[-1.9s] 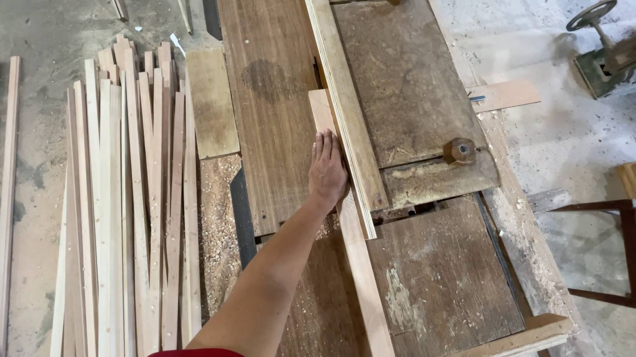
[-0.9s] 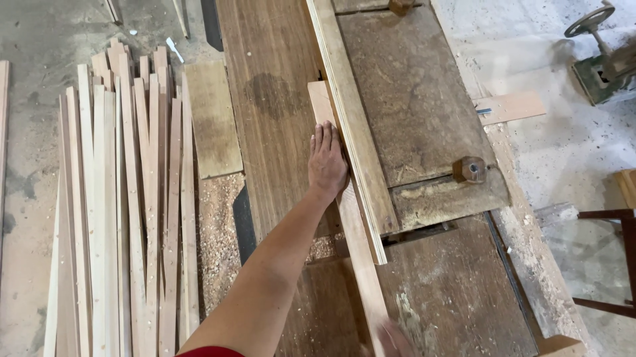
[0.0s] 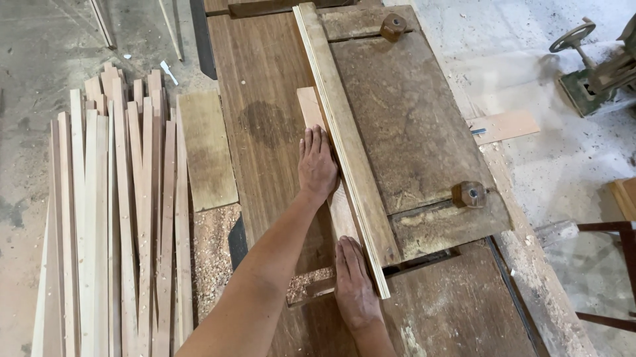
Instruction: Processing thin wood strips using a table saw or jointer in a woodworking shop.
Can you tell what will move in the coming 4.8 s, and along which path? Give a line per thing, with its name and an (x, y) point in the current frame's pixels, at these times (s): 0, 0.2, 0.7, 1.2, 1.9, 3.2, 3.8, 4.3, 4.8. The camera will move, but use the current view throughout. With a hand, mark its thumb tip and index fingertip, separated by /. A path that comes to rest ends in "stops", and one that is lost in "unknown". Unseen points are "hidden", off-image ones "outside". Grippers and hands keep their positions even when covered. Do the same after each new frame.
long pale wood strip: (340, 212) (339, 207) (335, 192) (329, 171) (323, 149) (316, 115) (308, 100) (307, 88) (306, 84)
left hand: (330, 147)/(320, 128) (330, 141)/(318, 123) (325, 127)/(315, 110) (322, 109)/(310, 94) (313, 92)/(306, 76) (306, 60)/(298, 44) (300, 63)/(295, 48) (329, 220)/(327, 203) (364, 239)/(359, 217)
right hand: (351, 272)/(342, 242) (351, 264)/(340, 237) (352, 245)/(337, 216) (339, 221)/(330, 193) (329, 191)/(323, 168) (323, 153)/(314, 128) (314, 132)/(306, 111) (311, 119)/(306, 98) (311, 115)/(306, 92)

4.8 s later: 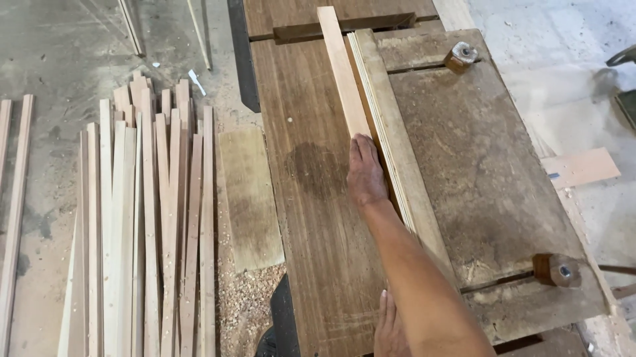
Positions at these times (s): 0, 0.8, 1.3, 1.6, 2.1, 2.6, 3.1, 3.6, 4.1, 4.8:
long pale wood strip: (359, 129) (354, 107) (376, 208) (379, 196) (377, 197) (376, 184) (388, 231) (386, 223) (381, 200) (371, 173)
left hand: (422, 322)/(415, 293) (431, 297)/(414, 257) (412, 266)/(401, 234) (412, 268)/(401, 226) (387, 241)/(387, 210) (387, 216)/(383, 186) (381, 191)/(376, 163) (372, 168)/(370, 141) (374, 153)/(364, 121) (361, 119)/(355, 94)
right hand: (363, 165)/(358, 138) (355, 138)/(352, 114) (363, 145)/(360, 124) (400, 246)/(404, 223) outside outside (419, 356)/(414, 337) (409, 326)/(405, 308) (401, 297)/(399, 278) (391, 253)/(388, 236)

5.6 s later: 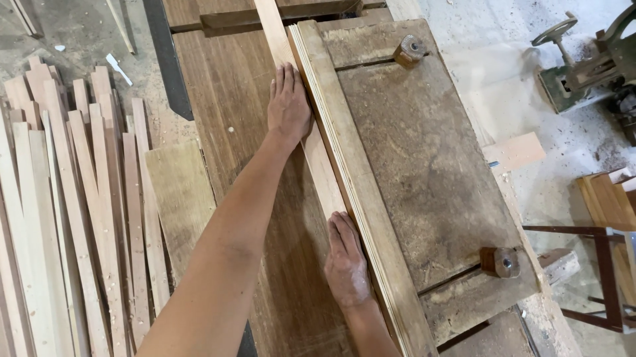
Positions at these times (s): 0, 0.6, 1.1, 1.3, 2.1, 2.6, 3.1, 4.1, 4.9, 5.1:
long pale wood strip: (319, 167) (313, 152) (308, 141) (309, 143) (301, 126) (322, 201) (331, 215) (327, 181) (346, 229) (346, 225)
left hand: (300, 92)/(293, 67) (296, 95)/(291, 69) (280, 205)/(272, 175) (313, 281)/(308, 253) (393, 317)/(372, 279) (378, 296)/(359, 260) (361, 276)/(351, 244) (338, 224)/(335, 193) (329, 184)/(325, 154) (324, 171)/(321, 143)
right hand: (338, 239)/(333, 221) (324, 209)/(320, 189) (318, 183)/(313, 167) (314, 178)/(311, 163) (306, 150)/(303, 135) (305, 142)/(301, 124) (314, 159)/(309, 142) outside/(378, 346) (382, 354)/(377, 338) (379, 342)/(373, 325)

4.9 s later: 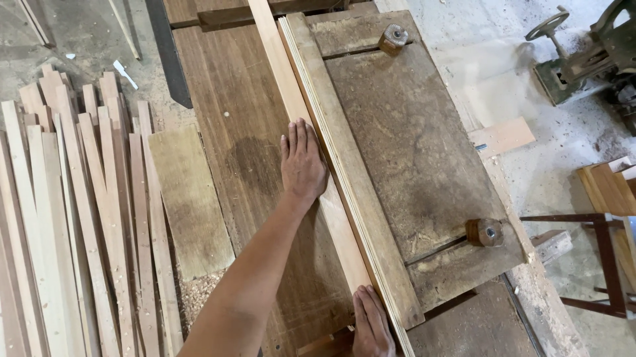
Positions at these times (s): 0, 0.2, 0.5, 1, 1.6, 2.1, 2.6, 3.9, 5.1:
long pale wood strip: (326, 192) (325, 188) (321, 178) (316, 163) (307, 144) (304, 135) (301, 137) (288, 105) (305, 162)
left hand: (309, 151)/(305, 123) (305, 140)/(302, 113) (304, 125)/(297, 100) (295, 108)/(290, 83) (288, 81)/(281, 59) (284, 66)/(275, 48) (287, 214)/(279, 189) (367, 258)/(352, 229) (335, 202)/(321, 172)
right hand: (362, 309)/(358, 296) (358, 295)/(353, 280) (351, 278)/(346, 261) (344, 260)/(337, 242) (331, 224)/(325, 206) (324, 204)/(317, 186) (313, 181)/(306, 164) (296, 131)/(291, 116) (308, 150)/(308, 131)

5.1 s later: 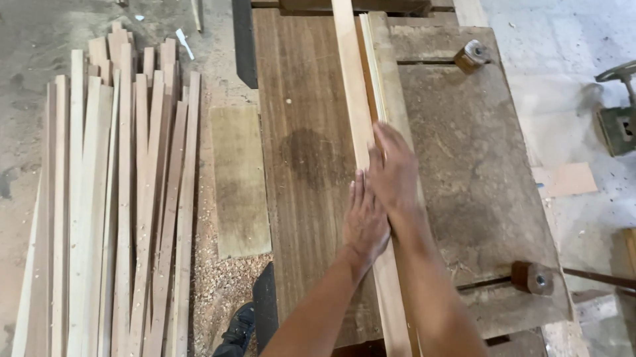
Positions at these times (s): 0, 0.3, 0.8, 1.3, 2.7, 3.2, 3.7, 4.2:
long pale wood strip: (363, 159) (367, 154) (379, 216) (384, 218) (376, 158) (371, 136) (367, 117) (364, 99)
left hand: (387, 207)/(378, 173) (375, 193)/(374, 161) (376, 172)/(373, 144) (379, 160)/(372, 134) (370, 111)/(366, 82) (368, 89)/(362, 61) (362, 66)/(358, 43) (362, 51)/(355, 28)
right hand: (373, 147)/(376, 128) (384, 272)/(387, 254) (392, 326)/(393, 313) (392, 314)/(391, 294) (372, 219)/(379, 186) (369, 193)/(373, 163) (365, 167)/(368, 139) (362, 149)/(365, 121)

